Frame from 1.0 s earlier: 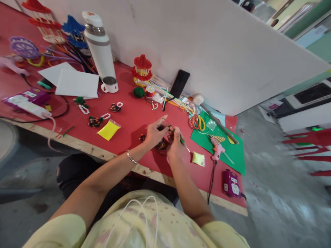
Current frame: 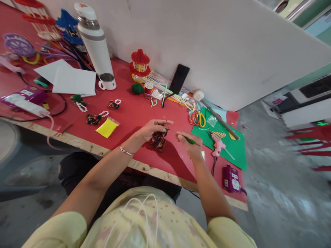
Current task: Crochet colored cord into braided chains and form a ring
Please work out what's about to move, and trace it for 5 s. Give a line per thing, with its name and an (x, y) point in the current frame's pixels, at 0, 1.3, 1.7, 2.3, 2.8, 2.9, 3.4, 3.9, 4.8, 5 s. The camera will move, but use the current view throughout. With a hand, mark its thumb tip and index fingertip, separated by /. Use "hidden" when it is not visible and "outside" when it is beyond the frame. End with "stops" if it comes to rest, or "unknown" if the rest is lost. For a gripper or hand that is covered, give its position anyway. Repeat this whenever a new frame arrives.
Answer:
green-handled crochet hook: (190, 141) (189, 130) (191, 129) (210, 130) (216, 136) (218, 136) (229, 149) (222, 146) (208, 137) (206, 136)
multicolored crocheted chain: (162, 133) (167, 136) (168, 132) (179, 134) (191, 138) (193, 138) (187, 144) (191, 144) (187, 142) (187, 143)
left hand: (166, 131)/(173, 124) (174, 130)/(173, 131) (173, 130)/(175, 130) (181, 128)/(180, 127) (213, 134)/(209, 131) (214, 132)/(211, 133) (214, 132)/(209, 133) (211, 131)/(203, 133) (193, 130)/(187, 131) (193, 134)/(189, 134)
right hand: (178, 136)/(178, 134) (183, 123)/(177, 126) (184, 121)/(178, 122) (213, 124)/(211, 130) (226, 131)/(215, 132) (225, 133)/(215, 132) (217, 135)/(213, 130) (210, 133)/(205, 131) (195, 132)/(192, 127) (194, 134)/(188, 128)

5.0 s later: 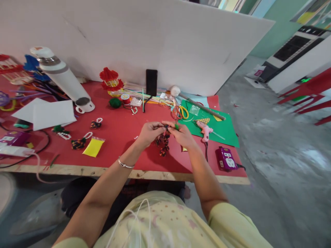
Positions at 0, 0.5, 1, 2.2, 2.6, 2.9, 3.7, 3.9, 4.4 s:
green-handled crochet hook: (176, 127) (176, 126) (169, 113) (172, 121) stops
multicolored crocheted chain: (165, 138) (164, 138) (165, 129) (137, 133) (136, 129) (131, 126) (129, 128) (127, 127) (126, 128)
ball of multicolored cord: (159, 139) (159, 139) (159, 139) (181, 128) (179, 126) (191, 118) (175, 135) stops
orange and yellow scissors: (179, 110) (179, 110) (179, 110) (179, 110) (179, 110) (179, 110) (177, 110) (179, 111) (175, 141)
left hand: (167, 129)/(165, 130) (162, 124)/(160, 126) (153, 119)/(151, 118) (124, 117)/(121, 114) (120, 118)/(114, 115) (114, 117)/(109, 114) (114, 119)/(112, 117) (111, 119)/(110, 117) (110, 122)/(108, 119)
right hand: (168, 128)/(162, 124) (164, 127)/(162, 127) (161, 116)/(163, 113) (175, 127)/(179, 121) (178, 121)/(177, 121) (198, 108)/(183, 108) (175, 108)/(178, 107) (178, 110)/(182, 107) (169, 139)/(157, 142)

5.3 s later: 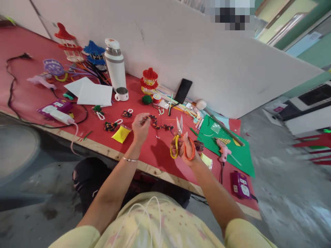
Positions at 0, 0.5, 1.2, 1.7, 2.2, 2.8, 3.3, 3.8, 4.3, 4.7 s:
multicolored crocheted chain: (156, 125) (155, 122) (159, 124) (159, 124) (160, 124) (159, 124) (162, 123) (156, 126) (153, 119) (150, 120)
orange and yellow scissors: (182, 140) (183, 142) (186, 146) (186, 148) (187, 149) (207, 144) (207, 128) stops
left hand: (151, 119)/(149, 115) (176, 125)/(177, 124) (184, 126)/(183, 133) (184, 129)/(180, 134) (184, 130)/(181, 136) (180, 128)/(178, 134) (165, 133)/(167, 131) (145, 119)/(147, 115) (148, 117)/(147, 116) (147, 116)/(147, 116)

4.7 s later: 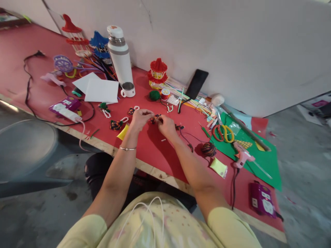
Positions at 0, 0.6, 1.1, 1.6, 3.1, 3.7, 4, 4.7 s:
multicolored crocheted chain: (157, 119) (156, 119) (158, 121) (157, 122) (159, 120) (159, 120) (156, 129) (169, 141)
left hand: (154, 115)/(154, 115) (155, 116)/(155, 116) (158, 119)/(158, 117) (159, 118)/(157, 116) (144, 99)/(141, 102) (128, 93)/(126, 97) (156, 107)/(153, 108) (164, 145)/(165, 143)
right hand: (156, 120)/(156, 121) (157, 117)/(155, 118) (157, 119)/(156, 120) (156, 119)/(156, 120) (159, 120)/(157, 120) (159, 119)/(159, 120) (153, 128)/(150, 120) (184, 134)/(178, 134)

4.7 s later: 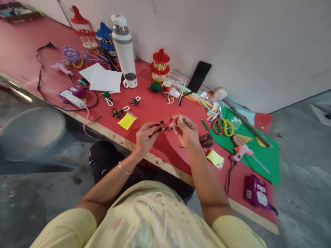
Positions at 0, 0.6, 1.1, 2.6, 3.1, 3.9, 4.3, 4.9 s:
multicolored crocheted chain: (165, 126) (171, 126) (167, 128) (164, 116) (150, 106) (166, 111) (166, 119) (159, 119)
left hand: (161, 131)/(162, 129) (157, 133)/(156, 130) (157, 129)/(152, 131) (148, 113)/(148, 109) (143, 93)/(144, 88) (141, 115)/(141, 111) (176, 112)/(174, 112) (169, 112)/(169, 109)
right hand: (179, 117)/(174, 119) (206, 120)/(203, 122) (212, 128)/(207, 131) (191, 117)/(185, 115) (182, 126)/(182, 122) (192, 102)/(192, 100) (173, 111)/(172, 104) (188, 106)/(191, 100)

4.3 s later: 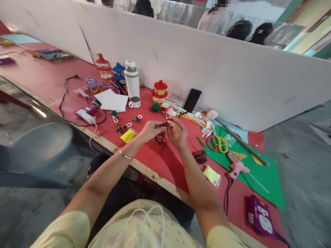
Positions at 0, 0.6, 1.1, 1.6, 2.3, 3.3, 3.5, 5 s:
multicolored crocheted chain: (161, 134) (155, 134) (159, 135) (159, 126) (158, 122) (153, 131) (156, 128) (160, 135)
left hand: (170, 128)/(168, 128) (164, 128)/(164, 125) (162, 129)/(164, 123) (152, 115)/(148, 106) (137, 114)/(133, 108) (150, 140)/(147, 138) (148, 136)/(147, 140) (155, 138)/(158, 133)
right hand: (167, 127)/(166, 122) (179, 123)/(181, 118) (176, 125)/(179, 116) (158, 136)/(158, 135) (169, 129)/(168, 129) (154, 139)/(156, 132) (158, 136)/(158, 137) (165, 144)/(161, 138)

